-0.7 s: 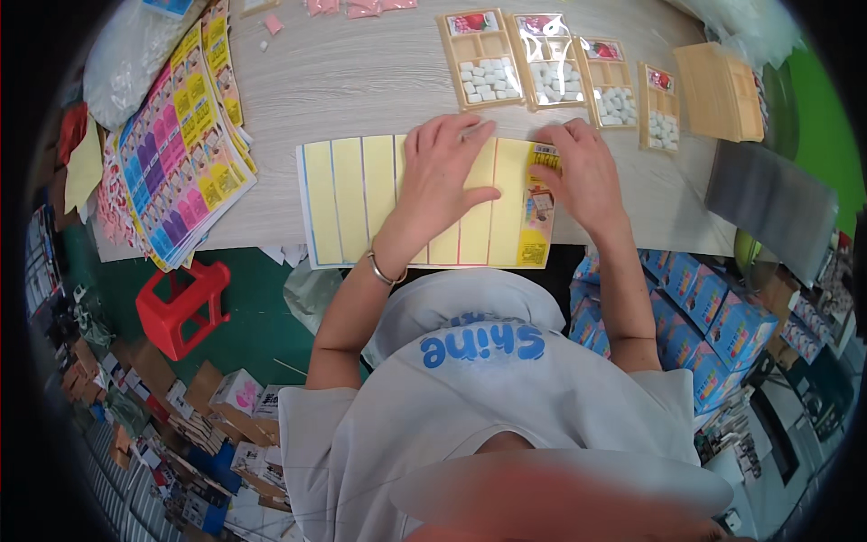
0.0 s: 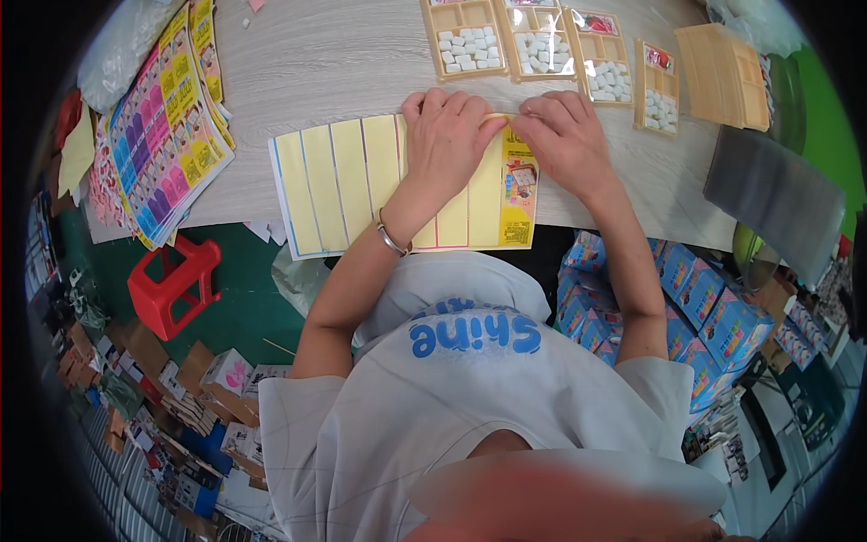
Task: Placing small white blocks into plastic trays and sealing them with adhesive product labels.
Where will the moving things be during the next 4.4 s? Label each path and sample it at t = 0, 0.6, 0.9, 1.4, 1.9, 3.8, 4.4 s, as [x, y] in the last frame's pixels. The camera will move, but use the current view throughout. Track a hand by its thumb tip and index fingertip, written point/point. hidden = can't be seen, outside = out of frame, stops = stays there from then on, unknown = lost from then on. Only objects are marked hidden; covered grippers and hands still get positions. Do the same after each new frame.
yellow product label strip: [519, 186] [473, 37] [470, 13] [469, 10] [481, 13] [459, 174] hidden
beige plastic tray with white blocks: [465, 34] [465, 34] [465, 34] [463, 25] [475, 26] [454, 161] hidden
left hand: [496, 120]/[479, 116] [467, 65]/[456, 51] [440, 19]/[424, 24] [453, 21]/[428, 25] [472, 23]/[441, 22] [435, 165]/[450, 128] outside
right hand: [530, 143]/[523, 131] [535, 30]/[562, 14] [508, 7]/outside [492, 13]/outside [505, 15]/outside [458, 145]/[456, 117] [407, 133]/[404, 99]

